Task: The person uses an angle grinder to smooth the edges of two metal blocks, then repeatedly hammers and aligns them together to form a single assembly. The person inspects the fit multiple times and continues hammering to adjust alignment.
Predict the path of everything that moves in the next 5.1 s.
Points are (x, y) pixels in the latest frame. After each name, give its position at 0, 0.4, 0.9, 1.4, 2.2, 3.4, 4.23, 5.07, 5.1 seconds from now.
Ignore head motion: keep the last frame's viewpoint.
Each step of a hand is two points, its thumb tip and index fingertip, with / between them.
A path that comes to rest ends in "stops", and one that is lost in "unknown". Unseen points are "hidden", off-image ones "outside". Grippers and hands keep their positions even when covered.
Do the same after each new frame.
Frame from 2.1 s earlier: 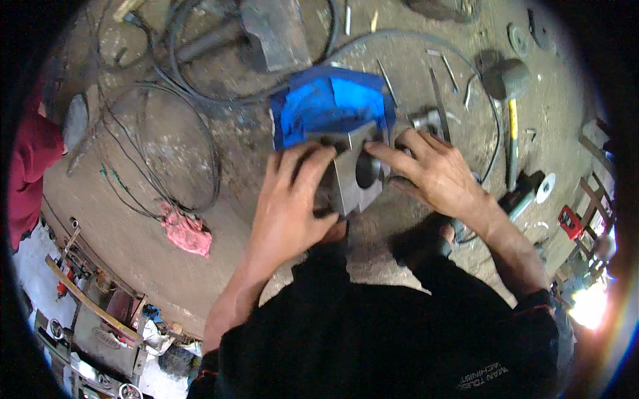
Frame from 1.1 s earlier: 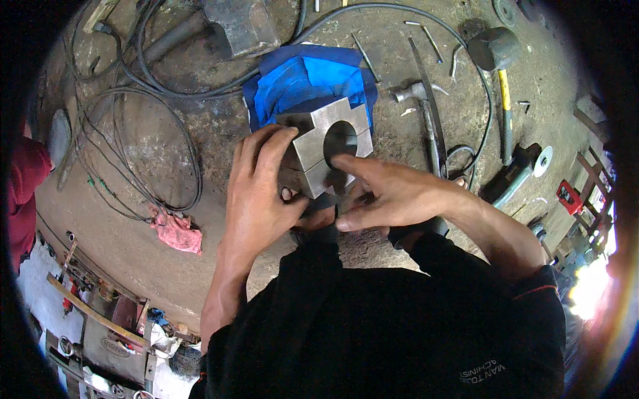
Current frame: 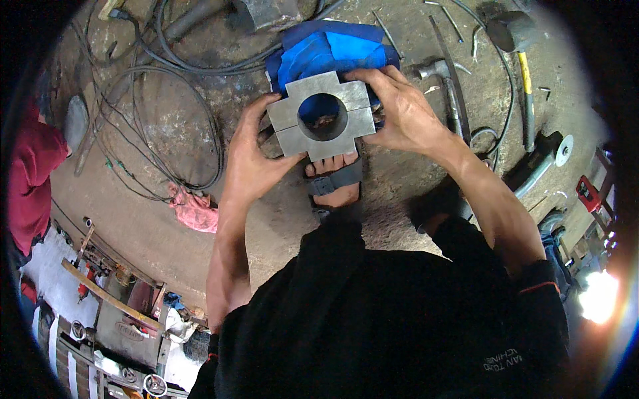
two-piece steel block with round bore: (321, 118) (332, 118) (332, 117) (346, 105) (343, 99) (350, 96) (350, 104) (347, 135) (350, 135)
rubber mallet with yellow and black handle: (521, 54) (521, 54) (522, 49) (531, 63) (448, 130) (359, 59) (470, 18) (485, 23) (485, 23)
left hand: (303, 151)/(277, 96) (307, 136)/(286, 93) (299, 119)/(287, 105) (310, 106)/(305, 86) (313, 98)/(306, 89) (321, 105)/(309, 95) (316, 98)/(301, 80) (329, 171)/(303, 110) (332, 175)/(304, 112)
right hand: (363, 125)/(351, 74) (368, 139)/(364, 80) (508, 64)/(524, 49) (534, 76)/(526, 80) (460, 177)/(446, 180) (351, 98)/(353, 67) (477, 43)/(483, 34) (387, 168)/(387, 104) (388, 169)/(387, 106)

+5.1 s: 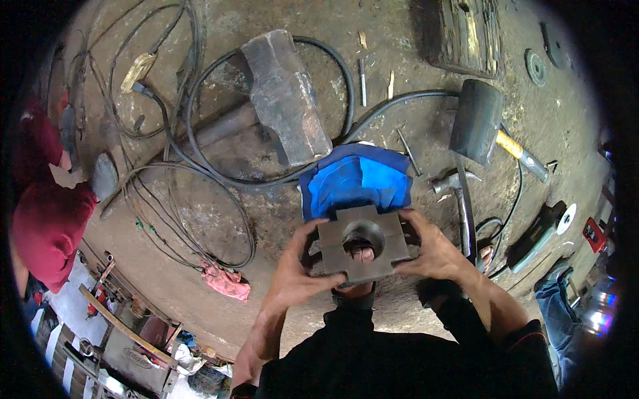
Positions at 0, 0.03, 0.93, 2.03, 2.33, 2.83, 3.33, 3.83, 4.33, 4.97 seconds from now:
two-piece steel block with round bore: (361, 244) (363, 245) (377, 296) (353, 221) (354, 216) (342, 163) (358, 229) (334, 243) (324, 206) (344, 251)
left hand: (344, 279)/(325, 221) (346, 282)/(326, 223) (349, 339)/(325, 280) (326, 221)/(313, 186) (345, 206)/(322, 175) (303, 186)/(291, 147) (348, 239)/(324, 189) (335, 251)/(333, 224) (312, 218)/(312, 204) (337, 282)/(314, 213)
right hand: (392, 271)/(398, 210) (393, 271)/(398, 211) (413, 312)/(422, 247) (382, 232)/(386, 199) (361, 250)/(346, 186) (348, 193)/(369, 129) (373, 246)/(389, 178) (341, 253)/(359, 200) (331, 238)/(353, 180) (361, 276)/(362, 216)

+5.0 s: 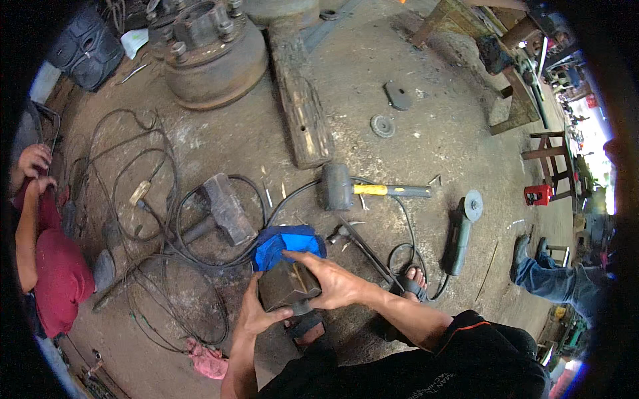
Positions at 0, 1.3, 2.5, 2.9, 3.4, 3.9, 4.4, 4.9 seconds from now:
two-piece steel block with round bore: (289, 286) (288, 286) (293, 285) (295, 274) (283, 268) (286, 261) (286, 283) (287, 283)
rubber mallet with yellow and black handle: (354, 189) (323, 260) (327, 236) (319, 237) (318, 231) (342, 236) (373, 199) (407, 180)
left hand: (293, 313)/(265, 272) (307, 300)/(270, 269) (257, 279)/(281, 269) (271, 272)/(295, 271) (292, 290)/(249, 272) (300, 280)/(263, 255) (301, 298)/(268, 269) (300, 299)/(268, 269)
right hand: (308, 303)/(288, 251) (349, 258)/(357, 261) (317, 268)/(318, 254) (304, 256)/(308, 256) (310, 249)/(310, 244) (357, 259)/(355, 245) (372, 237)/(380, 242) (364, 225)/(369, 233)

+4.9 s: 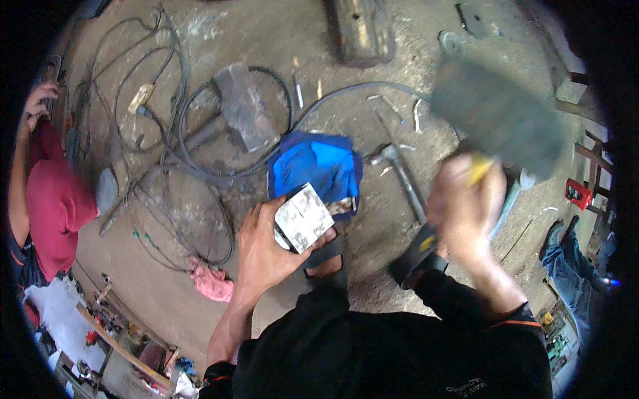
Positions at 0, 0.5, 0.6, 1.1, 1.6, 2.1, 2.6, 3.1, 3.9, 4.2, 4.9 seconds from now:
two-piece steel block with round bore: (303, 218) (298, 209) (297, 216) (299, 207) (312, 175) (317, 194) (312, 205) (315, 216) (321, 186) (325, 183) (325, 179)
rubber mallet with yellow and black handle: (490, 136) (377, 194) (412, 155) (439, 140) (410, 176) (404, 192) (481, 198) (464, 97) (401, 173) (404, 186) (399, 174)
left hand: (315, 239)/(281, 199) (307, 236)/(279, 194) (305, 241)/(275, 200) (301, 232)/(285, 186) (314, 217)/(327, 194) (310, 219)/(313, 206) (306, 239)/(309, 220) (302, 247)/(304, 230) (305, 197)/(282, 186) (314, 182)/(287, 170) (314, 183)/(288, 168)
right hand: (417, 175)/(420, 185) (375, 206)/(385, 201) (404, 183)/(415, 194) (422, 174)/(426, 171) (405, 203)/(415, 204) (401, 215)/(414, 213) (405, 233)/(411, 221) (459, 128)/(455, 133) (398, 196)/(406, 191) (399, 219)/(402, 209) (394, 207)/(395, 194)

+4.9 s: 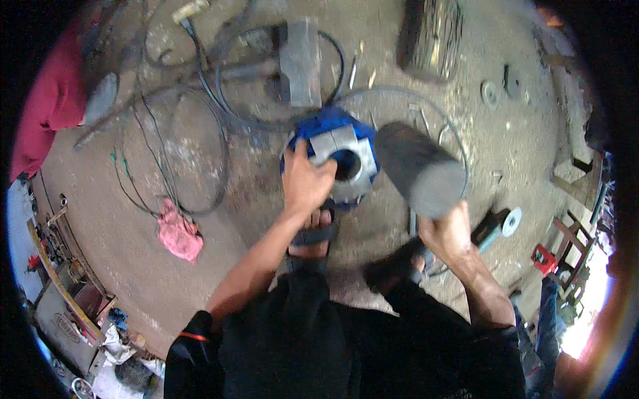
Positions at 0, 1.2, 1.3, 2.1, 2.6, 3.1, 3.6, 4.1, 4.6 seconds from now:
two-piece steel block with round bore: (341, 163) (340, 164) (340, 164) (341, 166) (342, 165) (325, 171) (314, 163) (331, 192) (333, 189)
rubber mallet with yellow and black handle: (424, 180) (396, 157) (423, 169) (378, 150) (457, 123) (463, 137) stops
left hand: (331, 162)/(307, 139) (328, 163)/(304, 139) (327, 163)/(306, 143) (328, 164)/(304, 141) (327, 166)/(305, 142) (321, 183)/(317, 168) (308, 183)/(295, 154) (322, 203)/(305, 160) (324, 204)/(310, 164)
right hand: (407, 208)/(411, 197) (407, 195)/(411, 181) (405, 195)/(411, 181) (392, 176)/(395, 169) (455, 148)/(463, 138) (334, 180)/(346, 151) (323, 180)/(341, 137) (338, 194)/(350, 150) (346, 198)/(351, 153)

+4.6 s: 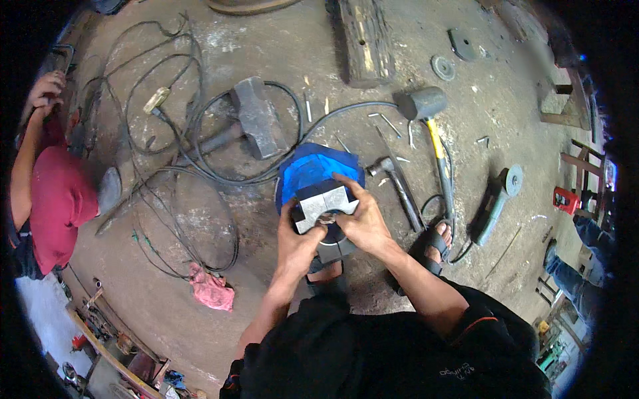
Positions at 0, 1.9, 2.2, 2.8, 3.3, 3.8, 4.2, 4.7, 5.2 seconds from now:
two-piece steel block with round bore: (326, 215) (325, 228) (314, 224) (286, 234) (291, 233) (310, 209) (316, 208) (296, 231) hidden
rubber mallet with yellow and black handle: (429, 121) (429, 121) (429, 121) (429, 121) (429, 121) (429, 121) (424, 122) (352, 194) (384, 150)
left hand: (321, 231)/(301, 200) (316, 235)/(301, 207) (309, 236)/(292, 208) (252, 215)/(242, 205) (243, 207)/(258, 206) (311, 222)/(298, 202) (317, 221)/(304, 206) (298, 227)/(278, 206) (289, 214)/(279, 199)
right hand: (340, 219)/(331, 178) (339, 229)/(333, 183) (337, 229)/(331, 185) (309, 242)/(306, 189) (319, 240)/(309, 191) (411, 157)/(426, 137) (426, 140)/(432, 132) (360, 223)/(361, 218) (374, 181)/(376, 183)

